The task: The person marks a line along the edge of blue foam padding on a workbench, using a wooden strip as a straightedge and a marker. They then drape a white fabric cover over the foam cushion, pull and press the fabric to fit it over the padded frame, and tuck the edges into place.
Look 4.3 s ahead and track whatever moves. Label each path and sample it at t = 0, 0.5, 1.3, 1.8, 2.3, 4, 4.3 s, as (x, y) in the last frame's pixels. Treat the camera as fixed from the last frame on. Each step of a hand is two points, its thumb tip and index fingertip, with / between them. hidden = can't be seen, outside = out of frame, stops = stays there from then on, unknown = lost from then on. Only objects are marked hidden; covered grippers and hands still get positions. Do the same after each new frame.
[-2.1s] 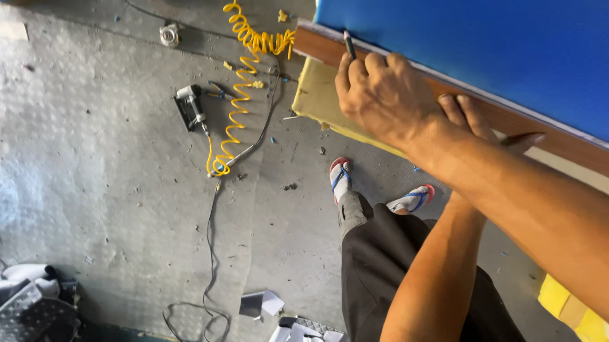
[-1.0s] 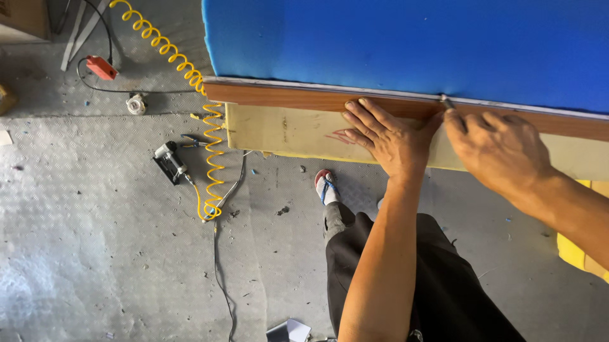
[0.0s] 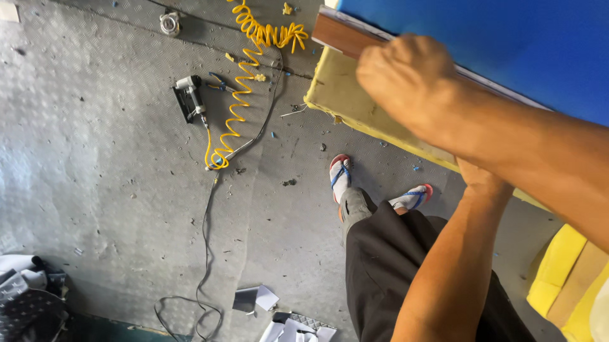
long wooden strip with white edge: (495, 92) (541, 135) (540, 154) (563, 206) outside outside outside
black marker with pink tip: hidden hidden (545, 250) outside outside hidden outside
left hand: (544, 134)/(498, 97) (562, 139)/(477, 102) (439, 136)/(450, 91) (487, 168)/(490, 149) outside (598, 197)/outside (599, 197)/outside
right hand: (391, 79)/(389, 75) outside (536, 256)/(525, 256) (607, 259)/(596, 250) outside outside outside

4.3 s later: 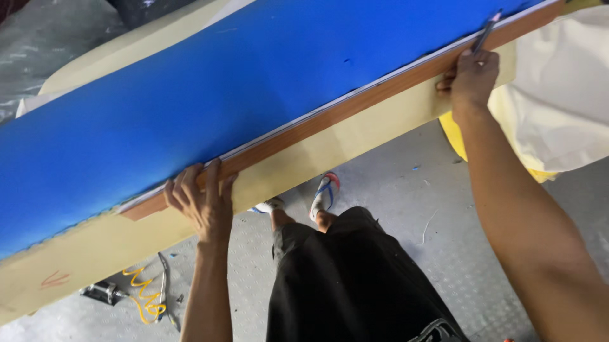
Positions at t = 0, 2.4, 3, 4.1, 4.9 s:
long wooden strip with white edge: (350, 105) (332, 116) (336, 111) (339, 99) (348, 100)
black marker with pink tip: (484, 35) hidden (447, 53) (297, 122) (279, 135)
left hand: (235, 174)/(215, 162) (313, 158)/(289, 136) (310, 151)/(287, 132) (305, 148)/(282, 130) (300, 151)/(277, 134)

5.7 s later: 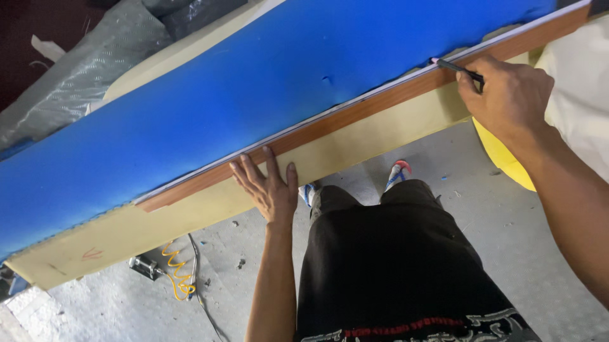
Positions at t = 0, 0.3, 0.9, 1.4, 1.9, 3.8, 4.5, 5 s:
long wooden strip with white edge: (371, 105) (357, 108) (349, 109) (357, 108) stops
black marker with pink tip: (457, 69) (576, 15) outside outside outside hidden hidden outside
left hand: (292, 163)/(266, 148) (290, 165)/(264, 148) (286, 166)/(259, 150) (323, 124)/(266, 151) (391, 106)/(310, 135) (387, 115)/(316, 122) (379, 111)/(314, 120) (376, 111)/(310, 123)
right hand: (466, 77)/(475, 79) (571, 42)/(571, 42) outside outside (575, 2)/outside unknown

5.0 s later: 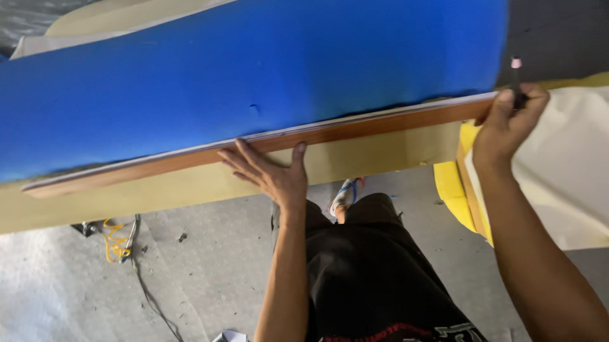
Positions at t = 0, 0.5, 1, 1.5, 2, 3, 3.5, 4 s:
long wooden strip with white edge: (285, 140) (292, 138) (296, 137) (298, 135) (291, 137) (300, 160) (290, 164) (282, 165)
black marker with pink tip: (517, 82) (534, 82) (333, 137) (367, 121) (499, 106) (431, 136) (450, 129) (448, 148)
left hand: (305, 143)/(234, 142) (306, 142)/(235, 141) (307, 142)/(238, 141) (306, 141)/(238, 139) (303, 141)/(238, 140) (264, 177)/(247, 152) (241, 183)/(245, 159) (241, 185)/(245, 162)
right hand: (508, 80)/(517, 78) (514, 97)/(529, 91) (348, 148)/(351, 137) (379, 133)/(387, 132) (501, 116)/(510, 114) (429, 154)/(432, 143) (451, 129)/(462, 117) (453, 131)/(442, 127)

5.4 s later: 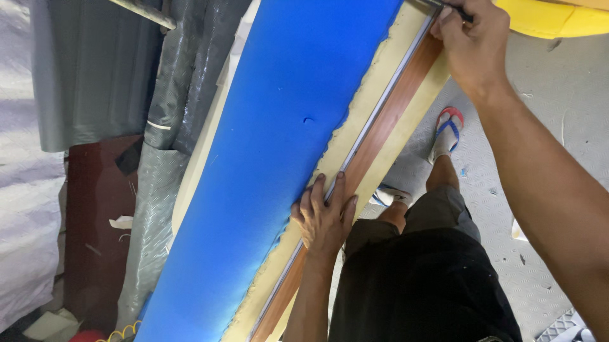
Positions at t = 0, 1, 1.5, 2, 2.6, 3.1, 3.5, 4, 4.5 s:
long wooden strip with white edge: (369, 147) (371, 148) (371, 146) (367, 153) (344, 143) (343, 154) (340, 161) (324, 187) (330, 174)
black marker with pink tip: (449, 8) (389, 92) (378, 118) (420, 96) (359, 127) (340, 136) hidden hidden hidden
left hand: (356, 196)/(339, 175) (356, 197)/(340, 176) (357, 197)/(341, 176) (352, 205)/(325, 192) (318, 197)/(307, 186) (318, 211)/(308, 195) (289, 289)/(266, 278) (286, 278)/(260, 279) (285, 278)/(260, 279)
right hand: (451, 14)/(438, 11) (400, 98)/(392, 88) (387, 122)/(380, 113) (435, 112)/(424, 109) (375, 136)/(366, 131) (354, 139)/(354, 131) (374, 121)/(372, 110) unknown

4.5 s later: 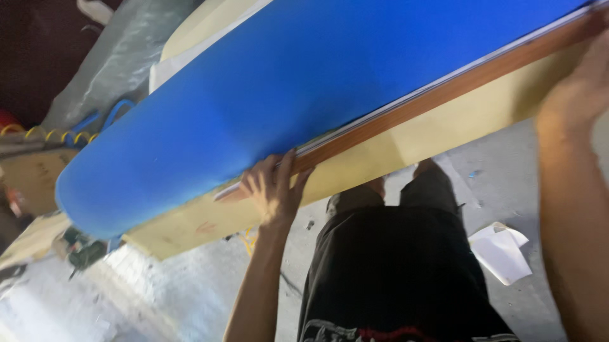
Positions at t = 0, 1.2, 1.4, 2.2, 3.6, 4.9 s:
long wooden strip with white edge: (466, 81) (547, 41) (537, 48) (536, 46) (558, 35) (544, 42)
black marker with pink tip: hidden (575, 17) (585, 10) (591, 3) (534, 68) (505, 77)
left hand: (310, 168)/(290, 152) (301, 174)/(281, 159) (335, 171)/(339, 149) (465, 142)/(458, 102) (498, 122)/(498, 76) (500, 125)/(503, 79)
right hand: (604, 37)/outside (588, 36)/(588, 24) (594, 36)/(592, 24) (600, 29)/(594, 17) (541, 81)/(544, 75) (500, 80)/(507, 79)

